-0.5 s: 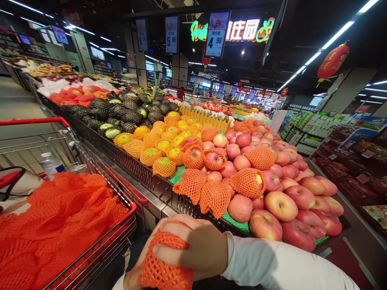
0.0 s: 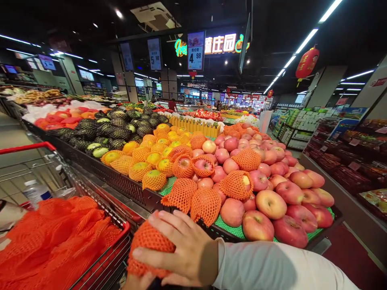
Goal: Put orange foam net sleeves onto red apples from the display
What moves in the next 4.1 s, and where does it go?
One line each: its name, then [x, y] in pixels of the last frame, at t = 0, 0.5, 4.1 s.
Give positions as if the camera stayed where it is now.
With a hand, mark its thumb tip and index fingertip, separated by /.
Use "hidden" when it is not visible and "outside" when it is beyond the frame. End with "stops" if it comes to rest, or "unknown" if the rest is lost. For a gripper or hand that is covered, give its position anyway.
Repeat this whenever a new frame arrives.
red apple: [151, 250] hidden [214, 138]
orange foam net sleeve: [150, 250] hidden [214, 138]
right hand: [155, 283]/[135, 256] [154, 279]/[126, 279] outside/[156, 275]

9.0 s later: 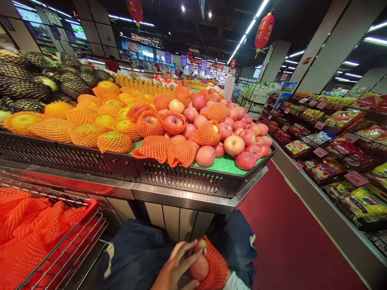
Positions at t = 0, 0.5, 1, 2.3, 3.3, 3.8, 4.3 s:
red apple: [199, 263] [197, 245] [195, 231] [195, 238] [186, 250] [182, 252] [184, 255]
orange foam net sleeve: [214, 266] [201, 251] [204, 245] [201, 246] [197, 258] [182, 246] [180, 255]
left hand: [196, 285]/[201, 251] [182, 259]/[184, 256] [190, 260]/[188, 266] [187, 248]/[187, 254] [187, 265]/[182, 234] [167, 245]/[173, 240] unknown

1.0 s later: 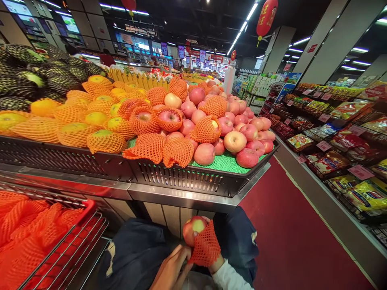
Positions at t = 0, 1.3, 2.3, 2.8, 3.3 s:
red apple: [195, 231] [196, 237] [186, 251] [182, 253] [184, 257]
orange foam net sleeve: [205, 246] [203, 245] [198, 259] [182, 247] [181, 257]
left hand: [191, 261]/[189, 267] [187, 250]/[188, 254] [188, 267]/[183, 234] [167, 246]/[174, 240] unknown
right hand: [194, 234]/[201, 221] [196, 233]/[199, 227] [187, 248]/[187, 236] [185, 277]/[176, 257] [181, 274]/[181, 248]

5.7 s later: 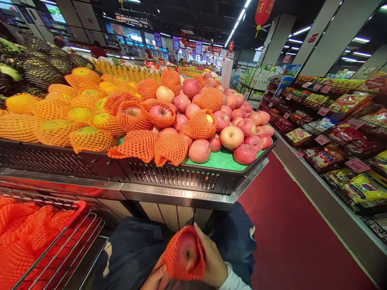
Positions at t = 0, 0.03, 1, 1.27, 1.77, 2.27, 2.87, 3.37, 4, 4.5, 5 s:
red apple: [186, 253] [186, 253] [180, 252] [189, 256] [191, 256] [211, 202] [230, 152] [224, 152] [227, 154] stops
orange foam net sleeve: [183, 258] [183, 258] [179, 259] [183, 259] [189, 256] [209, 203] [228, 154] [223, 152] [227, 158] stops
red apple: [200, 151] [200, 151] [200, 151] [200, 151] [200, 151] [200, 151] [200, 151] [200, 151] [199, 150] [202, 147] [224, 170]
left hand: [162, 263]/[178, 245] [162, 263]/[178, 245] [160, 268]/[175, 253] [167, 272]/[182, 242] [176, 260]/[185, 245] [175, 250]/[176, 247] stops
right hand: [182, 282]/[191, 226] [182, 282]/[190, 227] [188, 286]/[187, 243] outside/[188, 228] outside/[192, 237] unknown

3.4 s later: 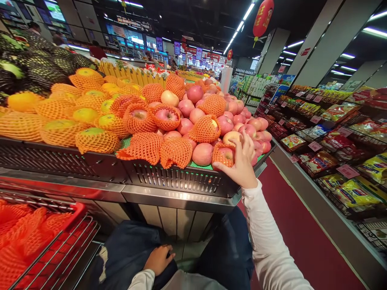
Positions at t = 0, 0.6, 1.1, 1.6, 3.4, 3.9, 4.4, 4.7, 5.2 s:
red apple: [203, 154] [202, 154] [206, 151] [230, 174] [204, 240] [204, 239] [204, 239] [204, 247] [203, 243]
orange foam net sleeve: hidden hidden hidden hidden hidden hidden [110, 230] [189, 244] [185, 246]
right hand: [212, 162]/[227, 142] [196, 161]/[208, 144] [196, 160]/[214, 139] [219, 174]/[248, 163] [211, 230]/[196, 243] [211, 229]/[196, 242] [212, 228]/[196, 242] [211, 231]/[192, 247] [210, 230]/[194, 244]

